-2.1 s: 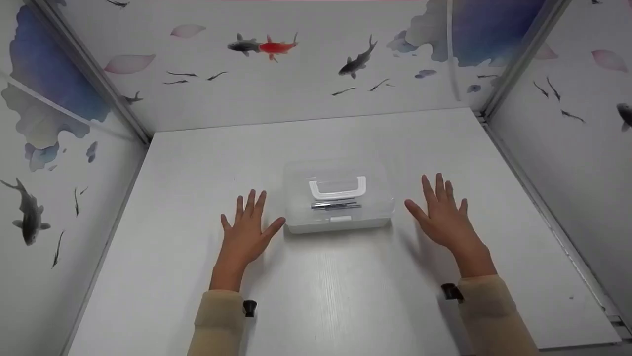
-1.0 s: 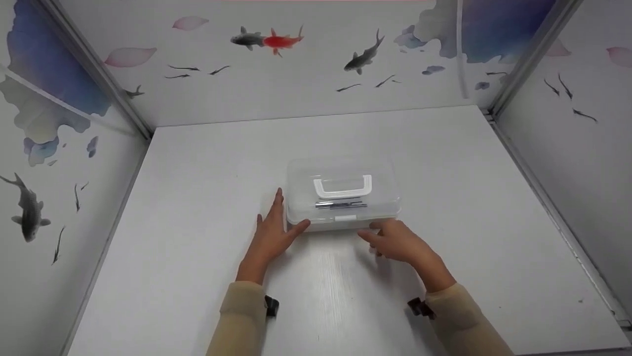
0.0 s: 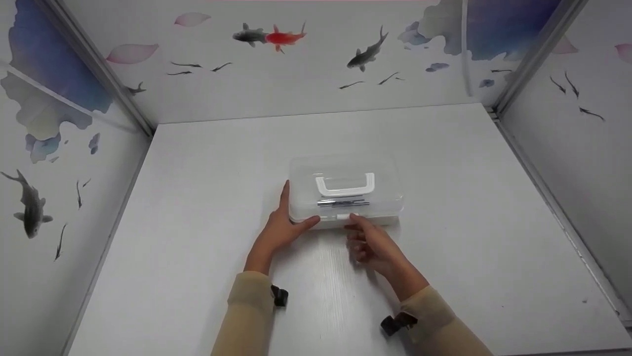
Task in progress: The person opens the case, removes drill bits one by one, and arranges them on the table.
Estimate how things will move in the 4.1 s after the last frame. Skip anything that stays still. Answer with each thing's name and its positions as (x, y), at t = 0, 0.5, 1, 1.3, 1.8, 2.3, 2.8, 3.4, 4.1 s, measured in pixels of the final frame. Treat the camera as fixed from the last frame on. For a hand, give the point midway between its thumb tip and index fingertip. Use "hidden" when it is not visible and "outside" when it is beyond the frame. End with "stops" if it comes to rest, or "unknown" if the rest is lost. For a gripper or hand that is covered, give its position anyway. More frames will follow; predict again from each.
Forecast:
right hand: (351, 222) (354, 222) (354, 220) (356, 221) (360, 222) (357, 220) (360, 230) (358, 235) (374, 232)

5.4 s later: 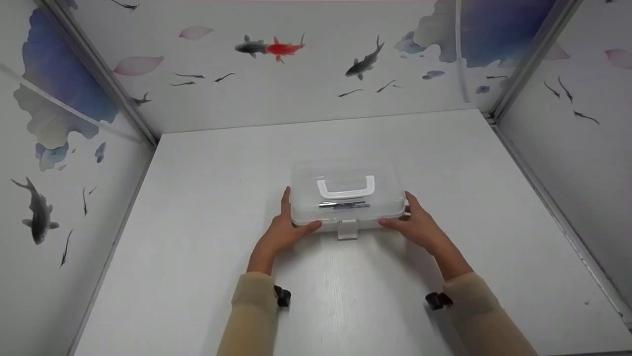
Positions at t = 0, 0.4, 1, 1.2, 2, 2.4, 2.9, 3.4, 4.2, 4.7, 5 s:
right hand: (394, 205) (392, 205) (393, 204) (394, 204) (398, 198) (401, 186) (402, 165) (395, 143) (393, 122) (394, 116) (393, 117)

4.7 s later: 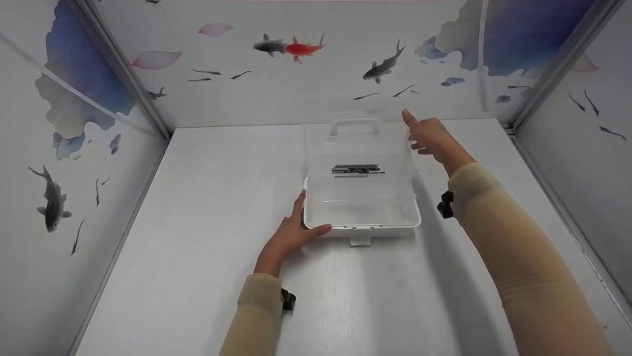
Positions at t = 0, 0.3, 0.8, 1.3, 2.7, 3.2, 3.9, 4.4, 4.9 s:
right hand: (411, 122) (410, 123) (412, 128) (410, 135) (412, 161) (412, 183) (400, 197) (387, 167) (380, 154)

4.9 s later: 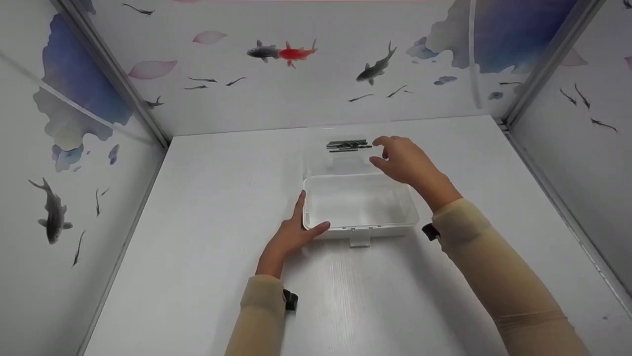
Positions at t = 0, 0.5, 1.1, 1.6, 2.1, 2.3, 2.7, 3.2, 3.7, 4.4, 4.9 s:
thick dark metal drill bit: hidden hidden hidden hidden hidden hidden hidden (350, 145) (359, 144) (360, 145) (365, 141)
right hand: (376, 154) (376, 149) (374, 138) (371, 134) (372, 144) (369, 143) (366, 144) (371, 144) (382, 143) (381, 148) (387, 141)

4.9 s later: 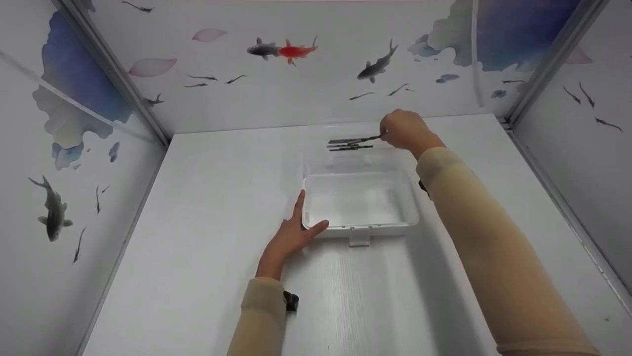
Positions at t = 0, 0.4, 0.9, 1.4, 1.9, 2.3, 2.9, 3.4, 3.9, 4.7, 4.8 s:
thick dark metal drill bit: (365, 139) (367, 137) (378, 129) (389, 125) (416, 134) (436, 146) (440, 169) (436, 179) stops
right hand: (387, 140) (387, 135) (396, 127) (409, 123) (436, 132) (456, 146) (460, 170) (455, 180) (454, 184) (460, 170) (462, 162)

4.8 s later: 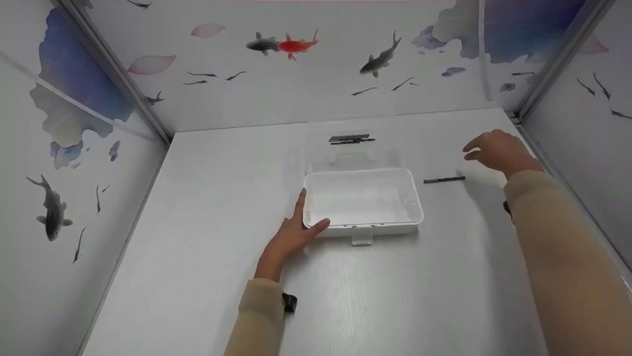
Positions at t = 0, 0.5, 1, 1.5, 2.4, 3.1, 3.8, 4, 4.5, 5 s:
thin dark metal drill bit: (358, 140) (358, 140) (358, 140) (358, 140) (358, 141) (359, 140) (361, 139) (361, 139) (370, 124) (393, 117)
right hand: (469, 158) (476, 130) (441, 108) (401, 114) (376, 144) (376, 144) (376, 143) (378, 141) (391, 123) (414, 111)

